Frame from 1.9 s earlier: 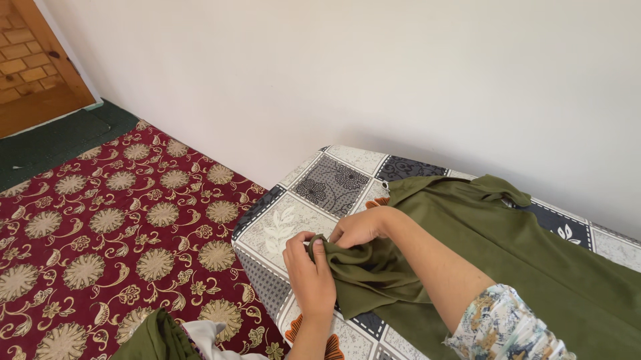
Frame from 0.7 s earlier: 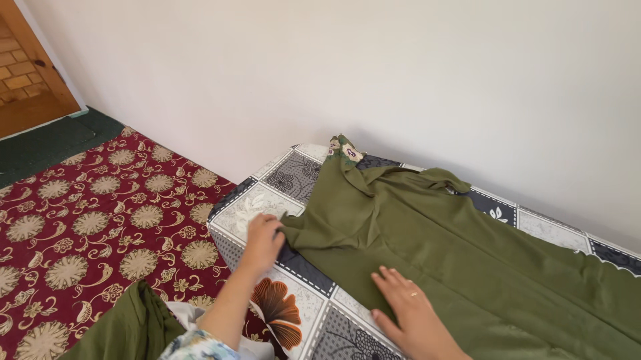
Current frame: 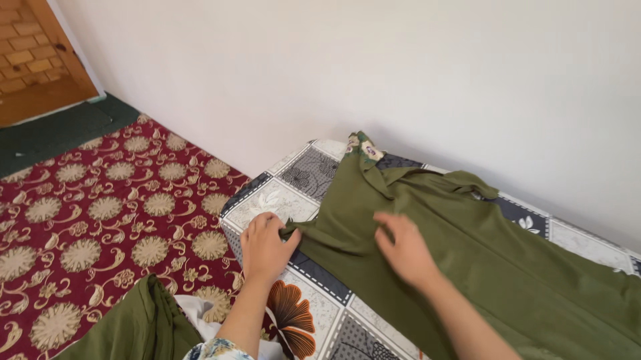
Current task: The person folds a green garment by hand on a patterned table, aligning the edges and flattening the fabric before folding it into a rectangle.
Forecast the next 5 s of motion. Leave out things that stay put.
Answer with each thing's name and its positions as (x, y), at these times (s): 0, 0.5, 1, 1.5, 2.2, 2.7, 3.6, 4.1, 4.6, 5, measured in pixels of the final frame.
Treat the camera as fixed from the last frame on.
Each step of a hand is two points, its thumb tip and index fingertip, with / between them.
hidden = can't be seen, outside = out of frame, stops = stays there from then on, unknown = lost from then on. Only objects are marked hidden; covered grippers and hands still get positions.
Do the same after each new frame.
green embroidered tunic: (496, 280) (472, 247) (459, 253) (520, 271) (564, 303) (565, 319) (535, 299) (520, 288) (516, 291) (544, 298)
left hand: (299, 231)/(285, 235) (292, 233)/(289, 233) (287, 233)/(290, 230) (289, 236)/(291, 225) (293, 251)/(303, 240) (298, 245)/(302, 242) (299, 239)/(301, 233) (297, 236)/(293, 235) (287, 235)/(283, 235) (287, 239)/(292, 225)
right hand: (380, 233)/(375, 218) (365, 175)/(361, 168) (454, 183)/(451, 162) (510, 299)/(505, 286) (558, 348)/(574, 337) outside (420, 254)/(415, 238) (416, 232)/(420, 227) (399, 250)/(391, 241) (463, 326)/(461, 318)

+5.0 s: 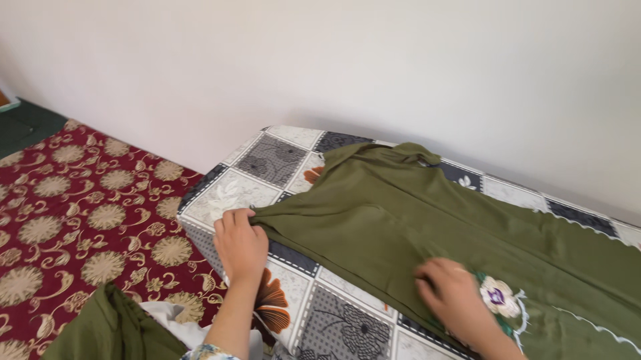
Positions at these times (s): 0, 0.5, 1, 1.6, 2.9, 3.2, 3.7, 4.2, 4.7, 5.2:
green embroidered tunic: (481, 245) (526, 260) (523, 258) (518, 257) (476, 255) (481, 257) (491, 259) (479, 252) (472, 254) (497, 259)
left hand: (250, 230)/(253, 216) (348, 227)/(354, 213) (364, 241)/(350, 215) (319, 231)/(311, 210) (235, 228)/(236, 227) (236, 230)/(232, 229) (274, 225)/(280, 215) (280, 235)/(274, 211) (272, 229)/(272, 216) (301, 231)/(301, 217)
right hand: (420, 282)/(417, 276) (503, 309)/(516, 332) (514, 316)/(527, 318) (450, 336)/(457, 299) (373, 296)/(350, 276) (357, 299)/(347, 278) (360, 316)/(352, 287) (308, 326)/(306, 276) (267, 300)/(275, 257) (409, 328)/(415, 283)

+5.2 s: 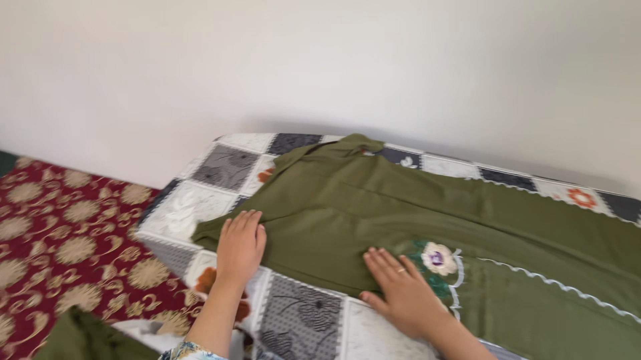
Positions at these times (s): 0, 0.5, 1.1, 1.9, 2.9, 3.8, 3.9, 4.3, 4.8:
green embroidered tunic: (431, 222) (418, 227) (417, 217) (435, 225) (445, 234) (410, 232) (403, 231) (399, 242) (397, 238)
left hand: (260, 227)/(259, 214) (389, 236)/(383, 216) (465, 222)/(461, 210) (449, 183)/(450, 172) (465, 177)/(464, 176) (459, 239)/(460, 235) (455, 247)/(457, 243) (456, 248)/(458, 245) (452, 264)/(454, 262)
right hand: (362, 295)/(365, 255) (501, 296)/(511, 266) outside (622, 241)/(616, 225) outside outside outside outside outside

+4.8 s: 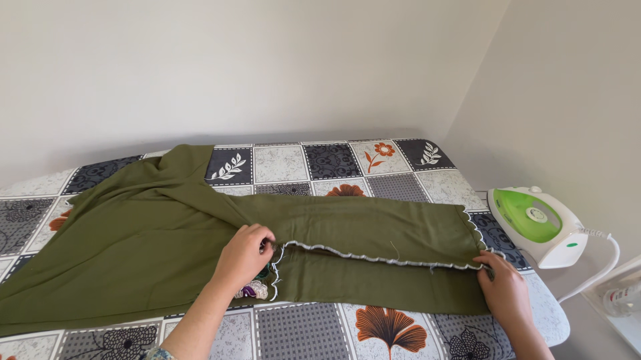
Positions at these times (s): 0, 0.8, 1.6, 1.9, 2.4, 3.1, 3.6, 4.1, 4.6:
green embroidered tunic: (215, 240) (230, 234) (236, 231) (253, 226) (262, 222) (227, 237) (213, 233) (217, 234) (206, 239)
left hand: (269, 246)/(272, 243) (287, 198)/(288, 188) (290, 193)/(289, 195) (331, 197)/(334, 198) (333, 200)/(333, 207) (281, 213)/(269, 198) (259, 227)/(254, 211) (258, 228)/(254, 212) (249, 230)/(244, 211)
right hand: (482, 272)/(476, 260) (450, 215)/(442, 208) (455, 212)/(455, 204) (373, 223)/(363, 210) (349, 232)/(332, 224) (435, 228)/(459, 216) (297, 240)/(308, 216) (422, 229)/(446, 220) (458, 247)/(467, 235)

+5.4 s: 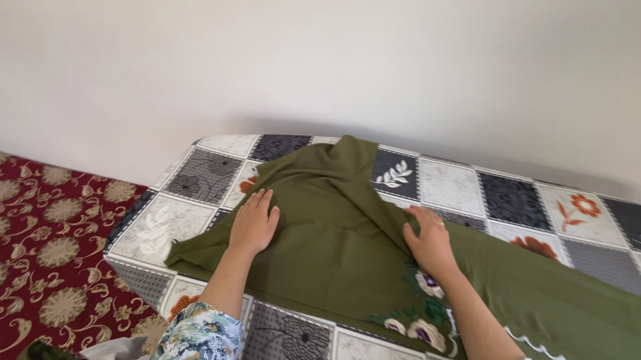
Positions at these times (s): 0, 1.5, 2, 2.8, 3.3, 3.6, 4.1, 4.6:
green embroidered tunic: (396, 255) (398, 232) (399, 247) (407, 256) (404, 251) (406, 251) (399, 247) (394, 248)
left hand: (277, 208)/(271, 193) (268, 195)/(261, 177) (249, 210)/(235, 190) (161, 210)/(171, 194) (230, 205)/(226, 196) (266, 185)/(253, 169) (268, 167)/(255, 148) (259, 171)/(263, 156)
right hand: (408, 228)/(405, 211) (316, 211)/(297, 187) (312, 273)/(304, 250) (322, 272)/(316, 254) (334, 251)/(328, 239) (330, 255)/(325, 234) (334, 250)/(326, 232) (323, 255)/(311, 246)

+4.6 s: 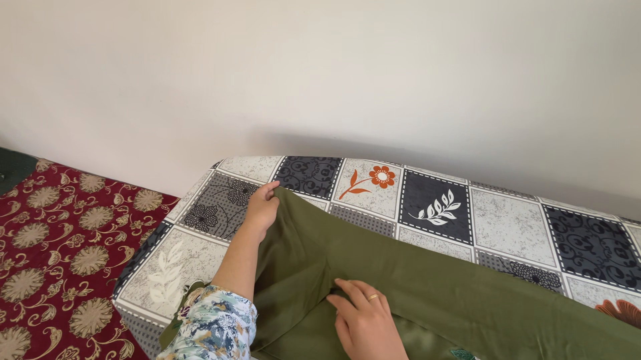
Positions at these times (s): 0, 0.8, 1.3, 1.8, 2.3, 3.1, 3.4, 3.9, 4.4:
green embroidered tunic: (431, 305) (427, 309) (416, 330) (404, 338) (406, 349) (443, 323) (444, 332) (468, 340) (471, 338)
left hand: (273, 201)/(279, 183) (203, 249)/(211, 230) (181, 302)/(189, 296) (128, 321)/(124, 315) (141, 324)/(165, 292) (238, 262)/(254, 244) (240, 262)/(256, 244) (272, 246)/(282, 230) (315, 258)/(316, 246)
right hand: (343, 311)/(330, 299) (350, 295)/(350, 271) (295, 342)/(283, 318) outside/(206, 311) outside (484, 325)/(469, 321) (476, 315)/(504, 280) (535, 327)/(574, 319) (540, 325)/(568, 290)

